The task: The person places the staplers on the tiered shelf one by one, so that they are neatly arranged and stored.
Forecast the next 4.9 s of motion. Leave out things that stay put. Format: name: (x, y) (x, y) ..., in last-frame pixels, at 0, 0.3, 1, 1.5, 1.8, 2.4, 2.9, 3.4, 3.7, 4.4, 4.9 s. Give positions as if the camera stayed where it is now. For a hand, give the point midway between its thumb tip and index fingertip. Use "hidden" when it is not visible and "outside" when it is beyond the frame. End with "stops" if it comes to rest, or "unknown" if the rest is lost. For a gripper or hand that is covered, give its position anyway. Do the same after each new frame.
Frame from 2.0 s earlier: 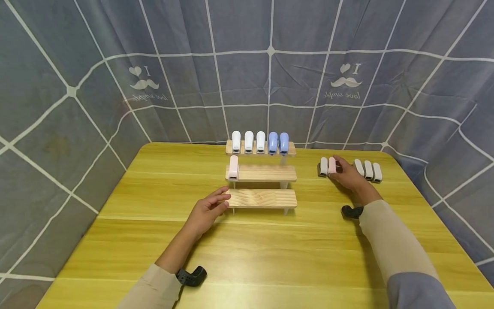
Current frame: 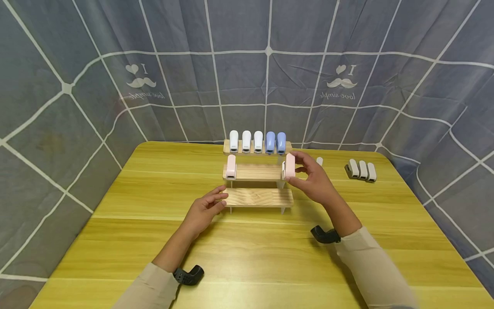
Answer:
pink mini stapler: (289, 167) (268, 167) (246, 170) (243, 170) stops
right hand: (286, 165) (264, 167) (241, 169) (238, 169) (238, 170) (239, 169) (240, 168) (240, 168) (242, 166) (292, 151) (316, 154)

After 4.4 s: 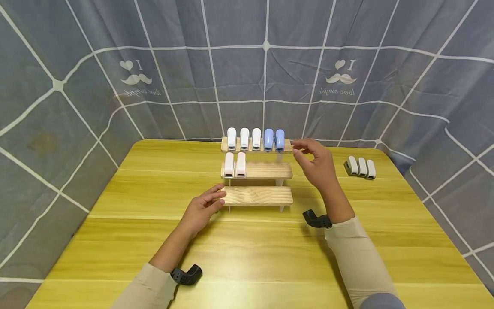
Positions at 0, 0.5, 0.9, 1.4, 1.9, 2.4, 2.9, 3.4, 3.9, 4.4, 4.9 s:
pale green mini stapler: (316, 163) (316, 163) (317, 163) (317, 164) (316, 168) (316, 169) (316, 166) (309, 166) (291, 169) (269, 167) (257, 166)
right hand: (290, 148) (315, 151) (315, 157) (314, 160) (313, 164) (313, 166) (313, 163) (305, 164) (286, 168) (264, 167) (253, 167)

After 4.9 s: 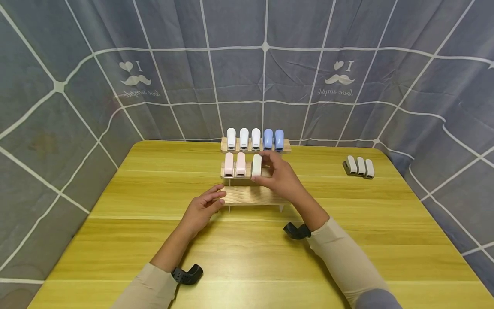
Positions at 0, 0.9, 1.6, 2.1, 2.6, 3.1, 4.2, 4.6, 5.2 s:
right hand: (253, 166) (249, 165) (248, 165) (249, 165) (258, 167) (297, 165) (364, 164) stops

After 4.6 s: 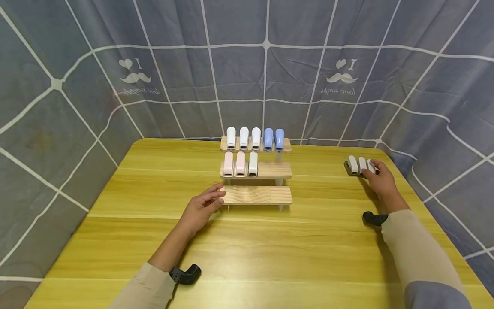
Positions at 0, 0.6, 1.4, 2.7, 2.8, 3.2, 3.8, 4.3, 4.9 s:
pale green mini stapler: (370, 167) (368, 168) (363, 172) (366, 171) (366, 170) (355, 168) (327, 163) (303, 167) (276, 169)
right hand: (367, 163) (366, 165) (362, 169) (363, 169) (363, 168) (353, 165) (324, 161) (300, 167) (272, 169)

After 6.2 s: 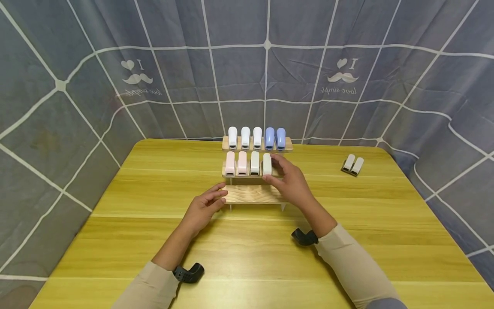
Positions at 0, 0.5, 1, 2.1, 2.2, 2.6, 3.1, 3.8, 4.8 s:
right hand: (263, 165) (264, 165) (263, 165) (311, 163) (316, 163) (343, 161) (356, 161) (357, 160) (354, 166)

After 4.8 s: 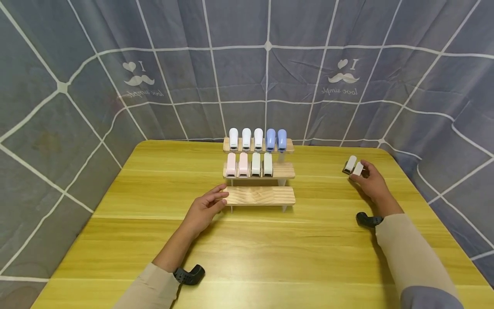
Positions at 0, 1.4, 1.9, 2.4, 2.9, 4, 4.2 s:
pale green mini stapler: (357, 170) (351, 171) (335, 169) (325, 170) (317, 169) (294, 168) (290, 168)
right hand: (355, 167) (350, 169) (335, 166) (323, 168) (314, 167) (291, 167) (288, 167)

